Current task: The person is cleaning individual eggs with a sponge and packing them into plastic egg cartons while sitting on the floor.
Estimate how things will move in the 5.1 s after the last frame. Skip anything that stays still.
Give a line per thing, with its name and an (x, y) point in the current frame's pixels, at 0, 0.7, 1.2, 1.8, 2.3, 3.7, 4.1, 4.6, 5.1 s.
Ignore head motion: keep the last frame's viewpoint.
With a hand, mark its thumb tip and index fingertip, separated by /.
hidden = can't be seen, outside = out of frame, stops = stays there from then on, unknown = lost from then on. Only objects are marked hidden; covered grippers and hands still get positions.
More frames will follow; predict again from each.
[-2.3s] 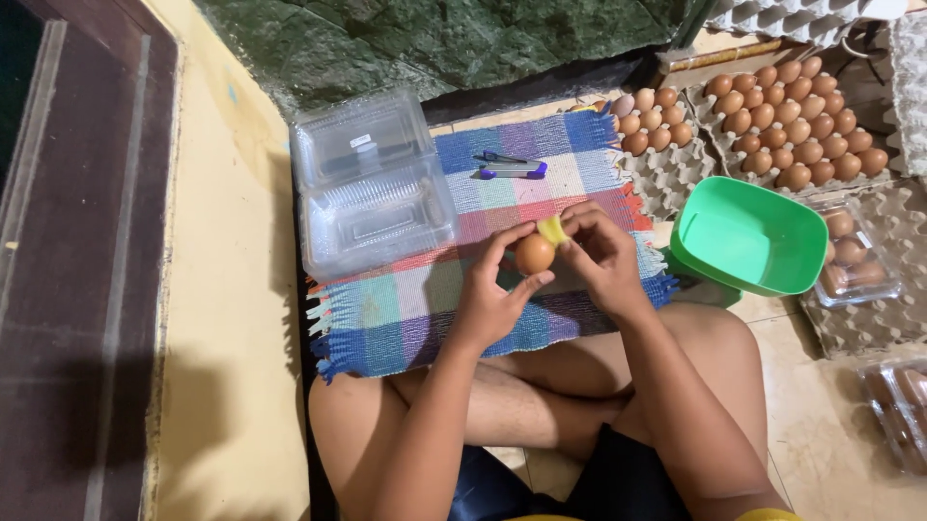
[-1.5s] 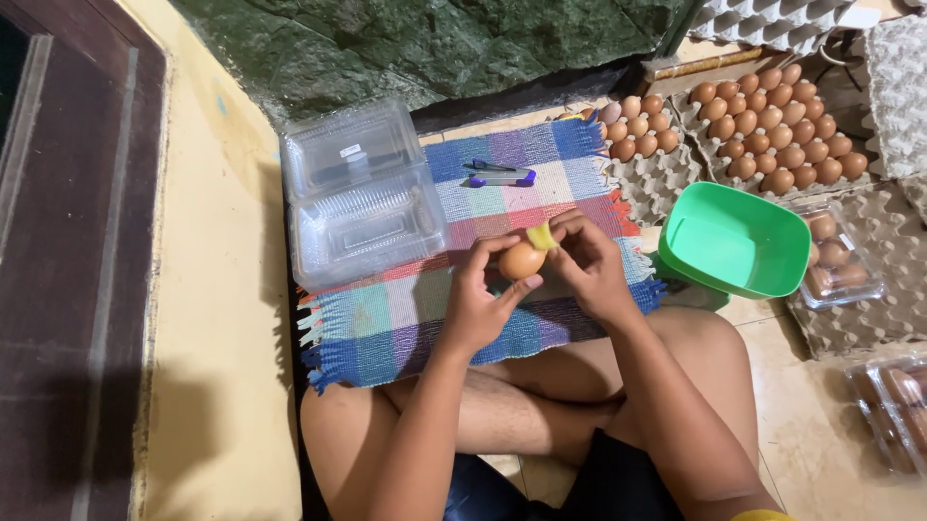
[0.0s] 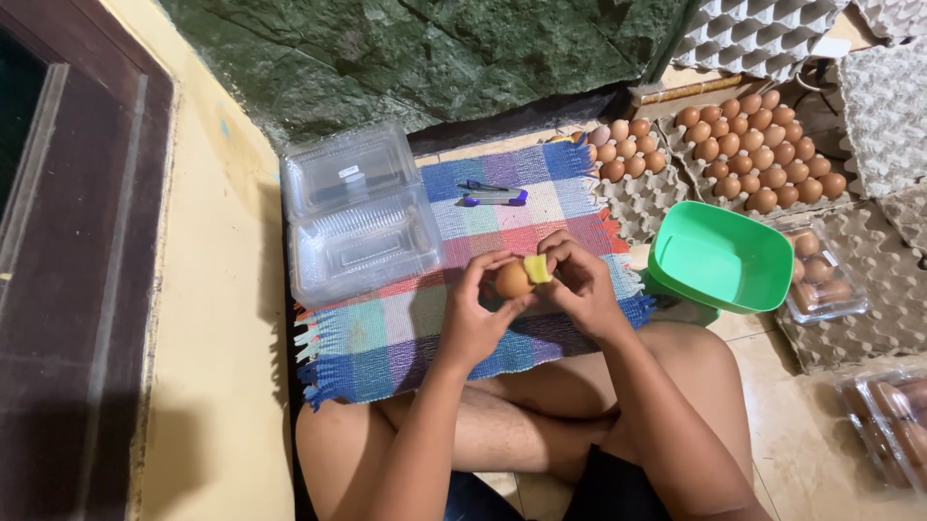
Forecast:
left hand: (537, 296)/(509, 252) (543, 305)/(513, 264) (536, 299)/(509, 261) (535, 293)/(504, 249) (542, 300)/(511, 262) (538, 298)/(507, 265) (527, 287)/(503, 254) (532, 292)/(494, 265) (533, 286)/(501, 254)

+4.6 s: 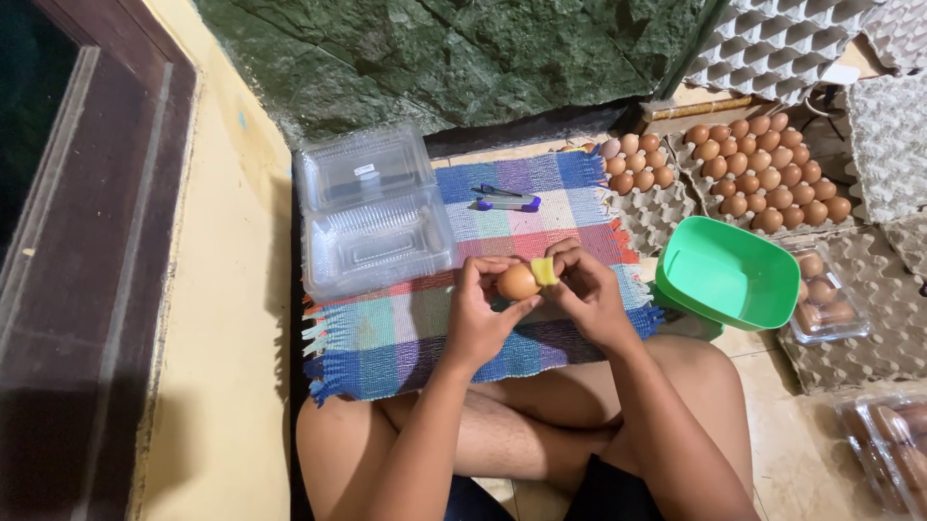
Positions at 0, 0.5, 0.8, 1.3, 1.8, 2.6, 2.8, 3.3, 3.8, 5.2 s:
left hand: (540, 299)/(504, 271) (541, 293)/(511, 261) (540, 295)/(516, 261) (539, 307)/(525, 254) (540, 302)/(513, 253) (528, 284)/(510, 249) (536, 293)/(507, 258) (539, 289)/(513, 250) (540, 292)/(508, 259) (538, 288)/(522, 252)

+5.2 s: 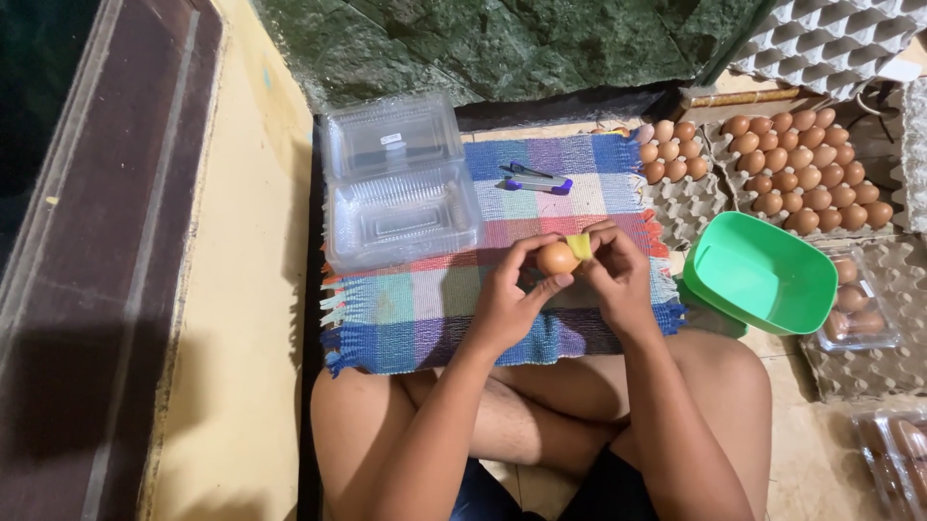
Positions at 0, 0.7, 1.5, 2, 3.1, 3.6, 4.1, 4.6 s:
left hand: (568, 277)/(554, 238) (573, 279)/(561, 238) (571, 289)/(554, 248) (561, 287)/(555, 246) (561, 293)/(550, 247) (566, 279)/(547, 231) (569, 293)/(550, 245) (572, 291)/(543, 253)

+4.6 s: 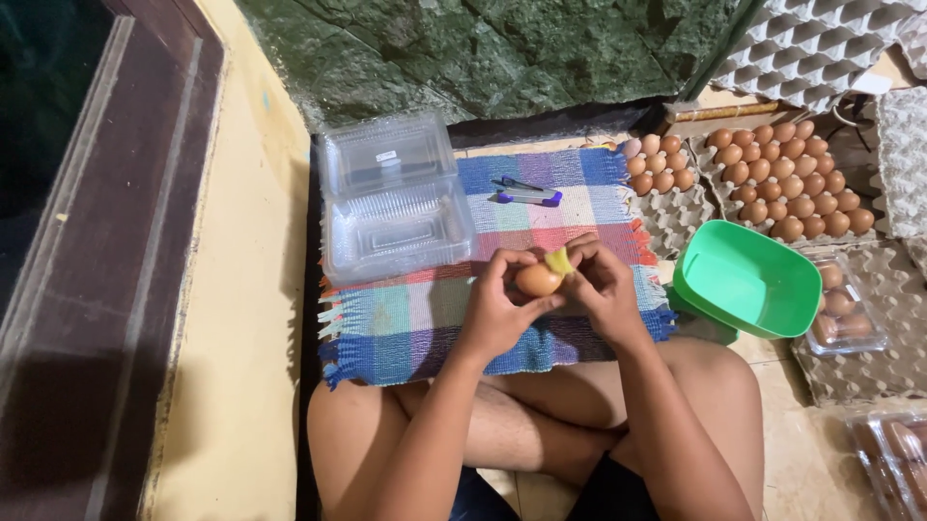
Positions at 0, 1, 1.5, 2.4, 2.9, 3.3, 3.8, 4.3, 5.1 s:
left hand: (562, 298)/(533, 262) (556, 286)/(538, 255) (559, 298)/(545, 259) (556, 289)/(547, 259) (557, 288)/(548, 257) (556, 295)/(537, 262) (556, 302)/(544, 259) (554, 299)/(543, 254) (560, 304)/(551, 256)

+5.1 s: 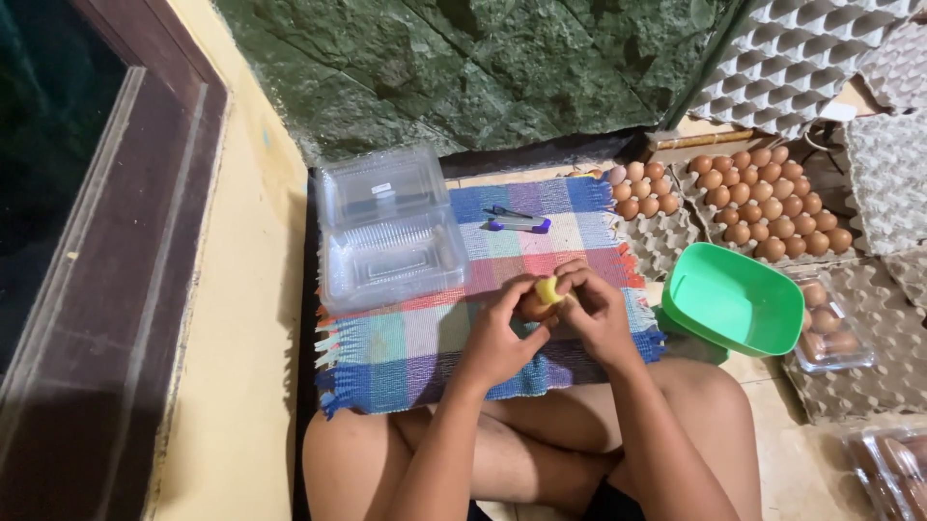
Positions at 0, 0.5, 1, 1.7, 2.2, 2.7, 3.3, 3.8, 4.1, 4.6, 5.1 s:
brown egg: (535, 304) (529, 297) (530, 294) (534, 297) (526, 295) (529, 301) (530, 294) stops
small yellow sponge: (549, 289) (547, 291) (551, 286) (550, 285) (554, 291) (555, 290) (553, 293) (554, 284) (566, 275) (552, 280) (557, 283)
left hand: (553, 325)/(542, 279) (546, 316)/(533, 280) (546, 318)/(533, 276) (550, 318)/(534, 278) (546, 309)/(526, 276) (541, 323)/(532, 283) (542, 318)/(527, 281) (525, 289)/(522, 259) (509, 280)/(521, 266) (538, 300)/(537, 261) (540, 308)/(537, 272)
right hand: (554, 299)/(558, 294) (552, 299)/(558, 298) (552, 296)/(558, 291) (554, 296)/(559, 292) (554, 300)/(564, 298) (555, 300)/(564, 296) (553, 303)/(561, 299) (555, 298)/(563, 291) (571, 286)/(578, 277) (557, 291)/(564, 288) (559, 293)/(566, 289)

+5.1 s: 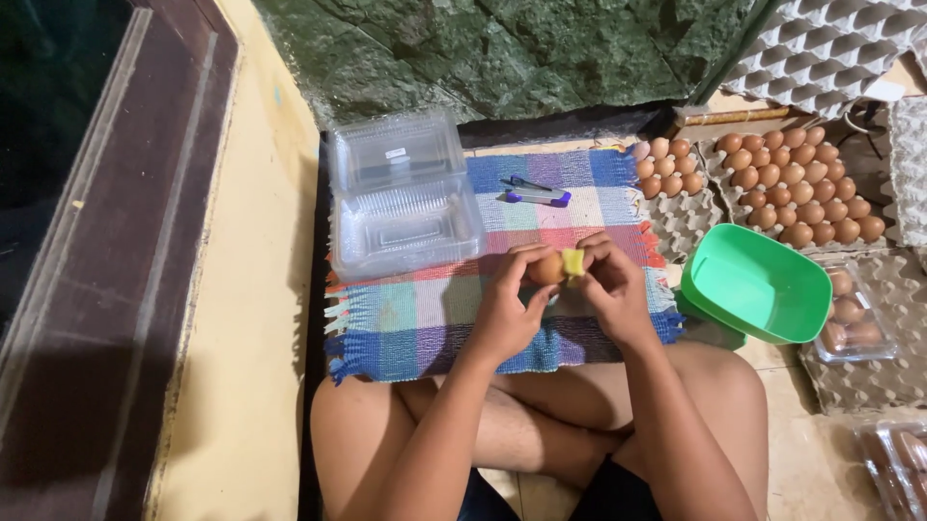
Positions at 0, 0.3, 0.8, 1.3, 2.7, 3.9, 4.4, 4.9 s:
left hand: (555, 287)/(554, 250) (557, 295)/(555, 257) (562, 286)/(544, 241) (566, 295)/(536, 262) (567, 293)/(541, 249) (564, 289)/(547, 254) (540, 275)/(546, 248) (570, 308)/(555, 247)

